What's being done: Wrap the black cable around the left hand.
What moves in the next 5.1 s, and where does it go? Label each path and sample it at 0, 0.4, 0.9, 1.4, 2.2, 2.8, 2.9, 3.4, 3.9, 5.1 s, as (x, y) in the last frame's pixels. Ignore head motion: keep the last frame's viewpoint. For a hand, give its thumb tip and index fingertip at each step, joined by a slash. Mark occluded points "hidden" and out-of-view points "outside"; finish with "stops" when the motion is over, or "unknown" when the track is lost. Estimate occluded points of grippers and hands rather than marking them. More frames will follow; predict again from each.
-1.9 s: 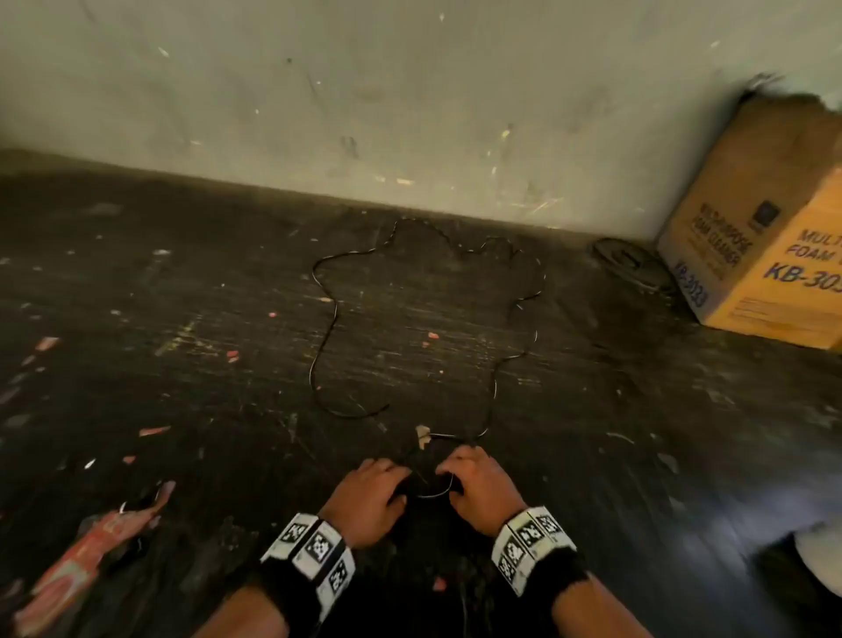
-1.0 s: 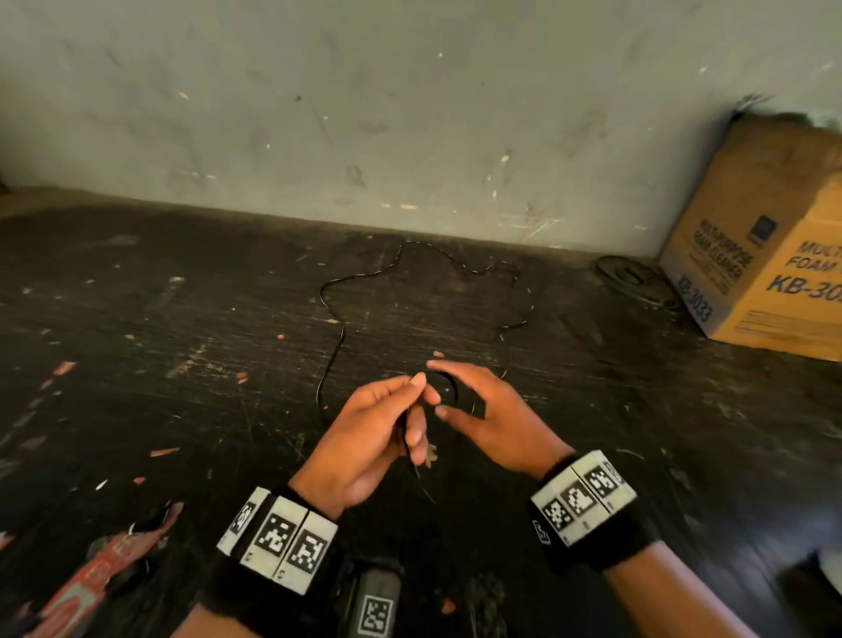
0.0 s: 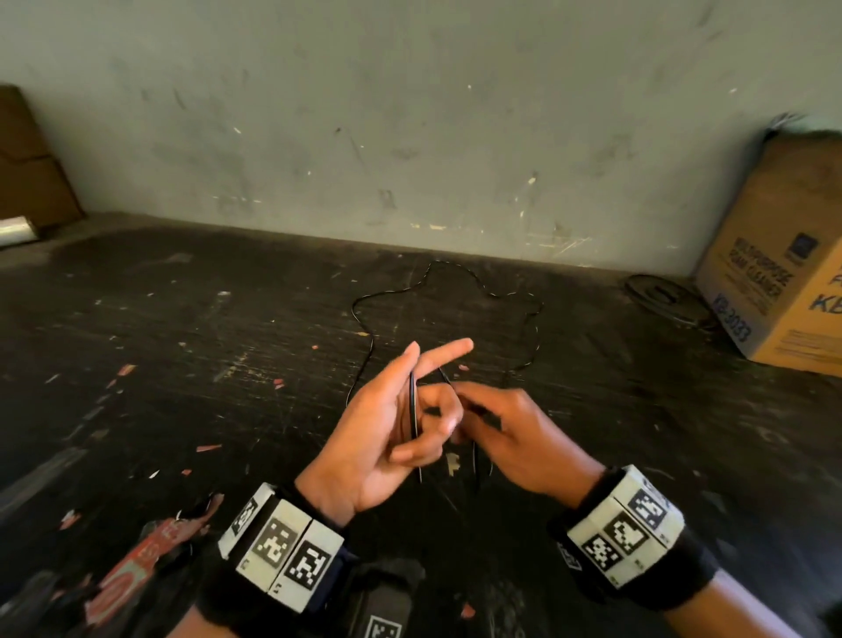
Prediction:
black cable: (445, 262) (449, 265) (445, 266) (450, 265) (437, 273) (419, 456) (417, 464) (392, 410) (385, 400) (399, 352)
left hand: (414, 344)/(471, 341) (416, 363)/(427, 307) (398, 359)/(423, 368) (413, 356)/(463, 350) (392, 381)/(403, 334) (421, 417)/(487, 428) (433, 427)/(491, 418) (423, 375)/(424, 295) (367, 333)/(412, 311) (357, 263)/(421, 258)
right hand: (453, 414)/(429, 399) (438, 453)/(424, 455) (492, 385)/(476, 358) (492, 385)/(473, 367) (413, 522)/(410, 518) (435, 407)/(439, 402) (443, 365)/(451, 357) (431, 420)/(421, 434) (396, 462)/(404, 474) (401, 451)/(395, 454)

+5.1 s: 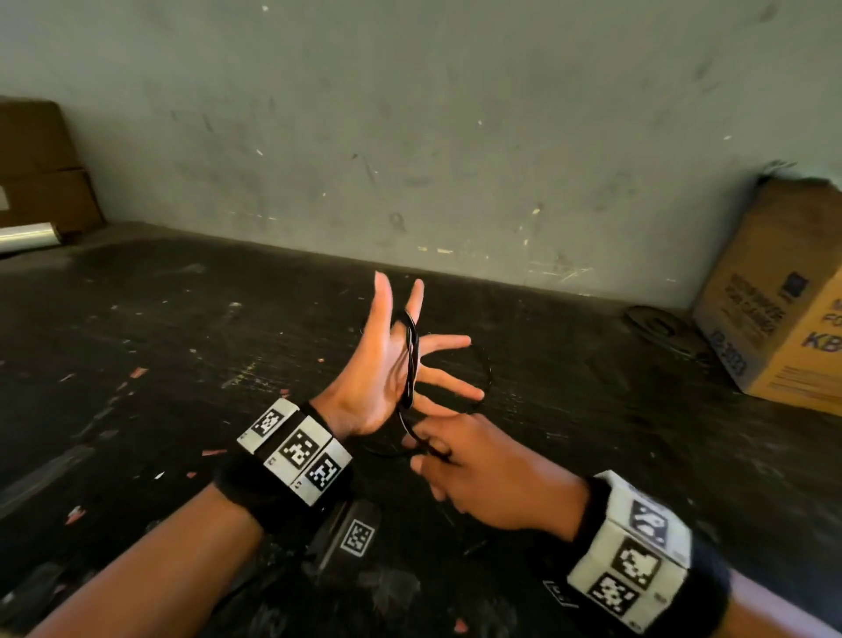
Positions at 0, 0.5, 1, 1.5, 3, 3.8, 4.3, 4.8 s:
black cable: (410, 362) (436, 426) (403, 341) (434, 422) (441, 432) (396, 358) (424, 419) (425, 341)
left hand: (380, 278)/(433, 278) (433, 358)/(507, 366) (345, 252)/(435, 256) (436, 353)/(498, 356) (442, 348)/(517, 353) (394, 286)/(412, 263) (426, 346)/(491, 352) (377, 240)/(483, 254)
right hand: (407, 454)/(401, 457) (488, 316)/(505, 304) (407, 439)/(407, 456) (475, 357)/(481, 355) (498, 311)/(524, 313) (409, 427)/(412, 446) (471, 304)/(485, 302) (432, 387)/(415, 383)

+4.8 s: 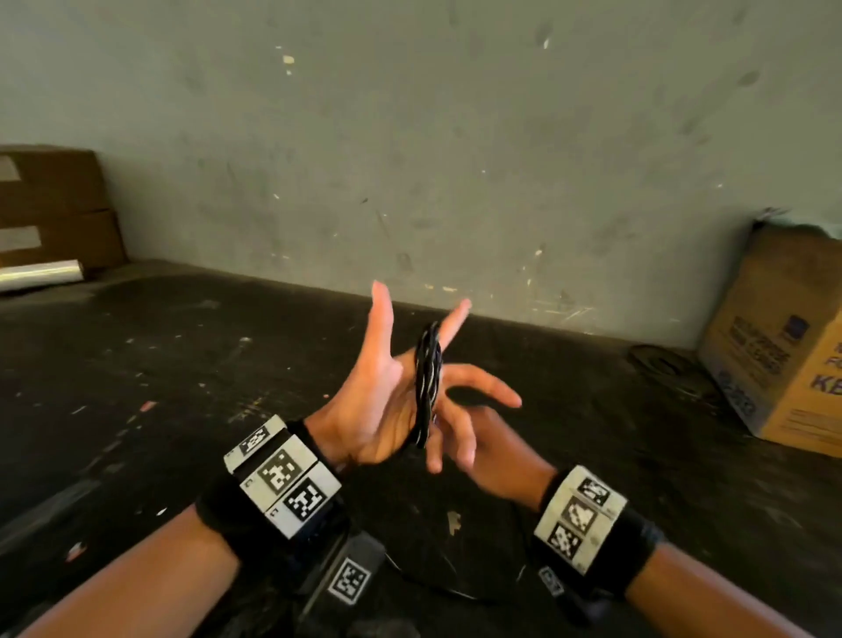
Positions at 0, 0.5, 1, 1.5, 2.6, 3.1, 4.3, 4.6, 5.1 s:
black cable: (426, 381) (418, 396) (423, 450) (406, 347) (429, 433) (427, 377) (419, 373) (398, 355) (407, 389)
left hand: (383, 291)/(481, 300) (414, 339)/(446, 318) (415, 387)/(495, 393) (371, 274)/(428, 264) (423, 371)/(470, 360) (379, 282)/(492, 291) (464, 336)/(509, 302) (442, 314)/(450, 266) (449, 346)/(447, 316)
right hand: (433, 426)/(417, 421) (442, 420)/(458, 437) (520, 283)/(540, 308) (404, 449)/(417, 476) (475, 350)/(496, 344) (459, 390)/(448, 401) (455, 345)/(451, 370) (413, 418)/(420, 454) (422, 456)/(427, 447)

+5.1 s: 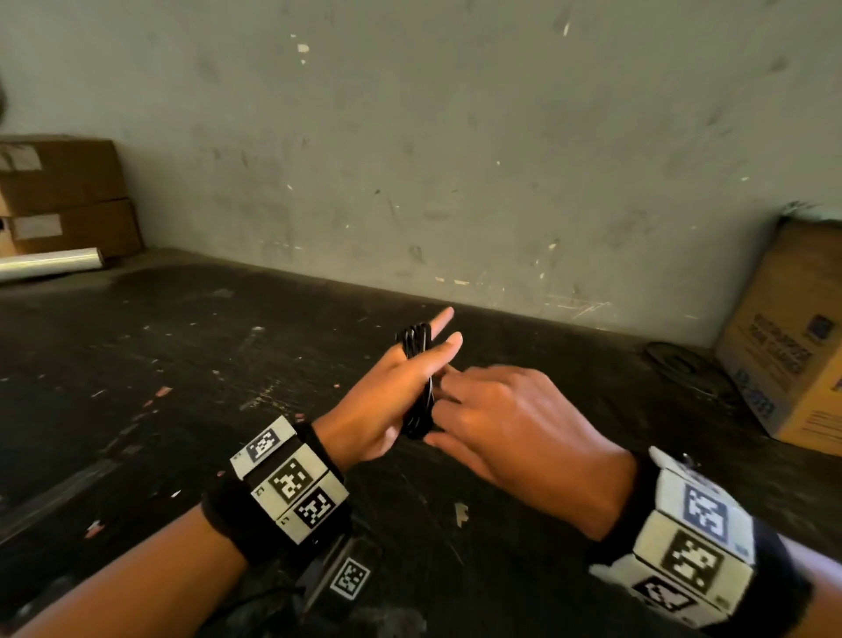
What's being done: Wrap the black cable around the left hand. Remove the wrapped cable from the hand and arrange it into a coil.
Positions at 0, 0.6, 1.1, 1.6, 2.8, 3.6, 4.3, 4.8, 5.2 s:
black cable: (418, 379) (426, 444) (407, 471) (328, 447) (133, 537) (245, 466) (317, 423) (357, 432) (360, 448)
black cable tie strap: hidden hidden hidden hidden (203, 515) (277, 411) (342, 407) (368, 424) (371, 430)
left hand: (461, 337)/(459, 307) (443, 323)/(508, 417) (434, 356)/(444, 433) (334, 359)/(350, 386) (164, 478)/(155, 496) (261, 414)/(253, 423) (328, 362)/(321, 393) (346, 366)/(353, 402) (362, 376)/(367, 414)
right hand: (432, 446)/(438, 437) (424, 450)/(429, 431) (407, 406)/(411, 416) (322, 390)/(328, 399) (211, 506)/(206, 504) (266, 425)/(264, 411) (320, 410)/(317, 400) (366, 430)/(359, 428) (369, 435)/(360, 431)

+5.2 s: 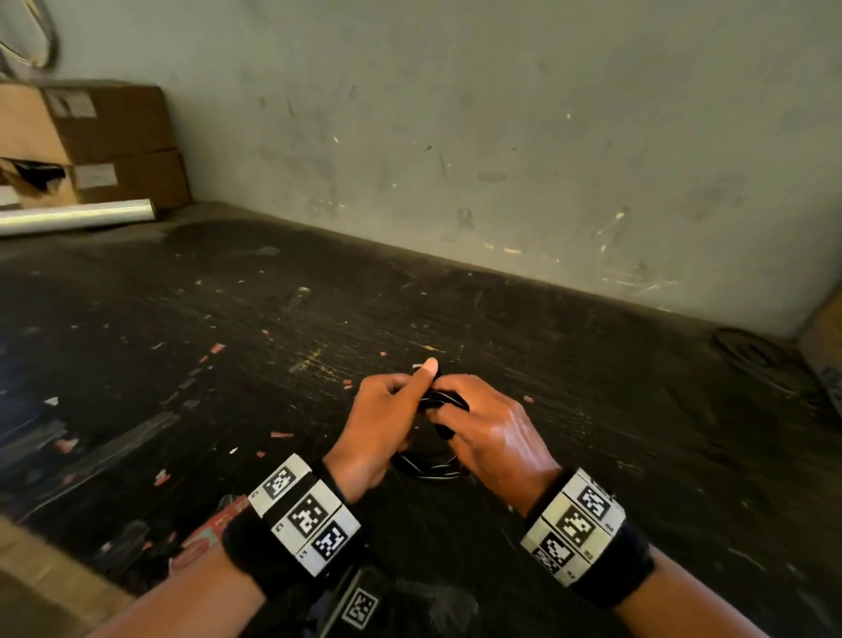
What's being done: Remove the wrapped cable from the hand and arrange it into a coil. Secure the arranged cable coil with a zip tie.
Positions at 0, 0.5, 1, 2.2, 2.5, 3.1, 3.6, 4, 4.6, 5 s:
black cable: (429, 437) (444, 468) (470, 486) (459, 440) (425, 431) (216, 528) (150, 564) (184, 505) (317, 415) (349, 402)
black cable tie strap: (441, 418) (444, 420) (486, 428) (481, 404) (457, 405) (246, 554) (180, 597) (182, 546) (261, 502) (318, 471)
black cable tie strap: hidden hidden hidden hidden hidden hidden (255, 532) (256, 504) (327, 400) (363, 390)
left hand: (433, 359)/(433, 399) (449, 384)/(448, 423) (484, 410)/(472, 455) (451, 415)/(461, 423) (403, 409)/(408, 423) (172, 475)/(209, 497) (107, 519)/(124, 535) (163, 444)/(169, 463) (331, 403)/(340, 418) (356, 397)/(361, 414)
right hand: (440, 425)/(430, 419) (449, 430)/(443, 418) (479, 432)/(489, 432) (467, 424)/(458, 408) (437, 411)/(428, 416) (290, 488)/(286, 518) (274, 537)/(263, 519) (247, 507)/(243, 501) (328, 413)/(326, 401) (372, 391)/(371, 400)

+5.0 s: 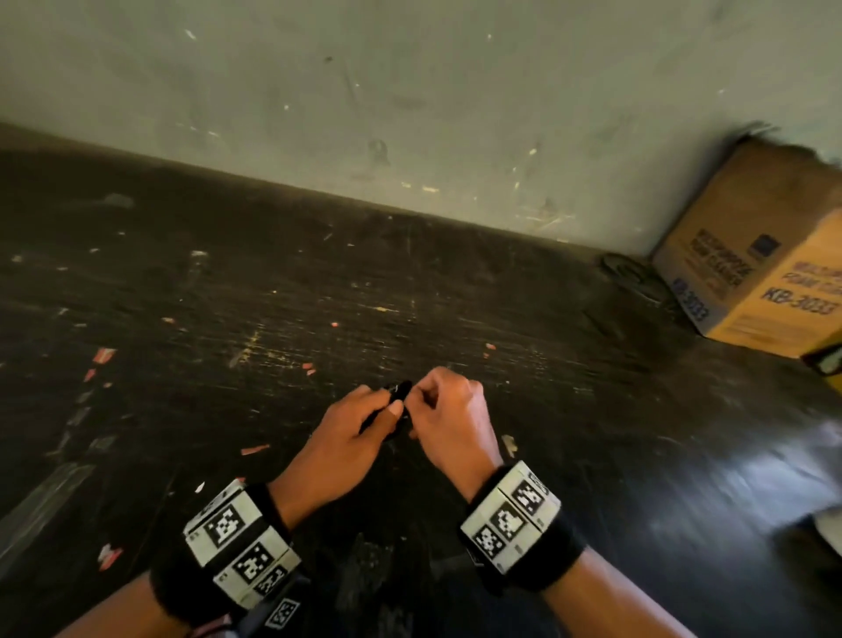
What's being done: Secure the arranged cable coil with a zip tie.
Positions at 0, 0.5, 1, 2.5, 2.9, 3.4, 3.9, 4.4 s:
black cable: (392, 410) (460, 390) (563, 419) (531, 404) (516, 399) (524, 411) (520, 432) (526, 419)
black cable tie strap: (402, 505) (487, 439) (580, 470) (551, 449) (530, 444) (515, 458) (493, 474) (493, 441)
black cable tie strap: (401, 392) (471, 356) (623, 399) (539, 340) (510, 338) (527, 352) (535, 377) (562, 400)
left hand: (399, 404)/(411, 422) (451, 338)/(459, 361) (537, 347)/(546, 369) (529, 342)/(544, 367) (503, 340)/(520, 362) (513, 352)/(523, 375) (528, 370)/(524, 406) (495, 426)/(495, 426)
right hand: (408, 391)/(409, 400) (485, 391)/(473, 362) (602, 421)/(600, 399) (543, 390)/(530, 386) (537, 381)/(526, 377) (526, 366)/(525, 359) (528, 386)/(543, 377) (561, 401)/(567, 394)

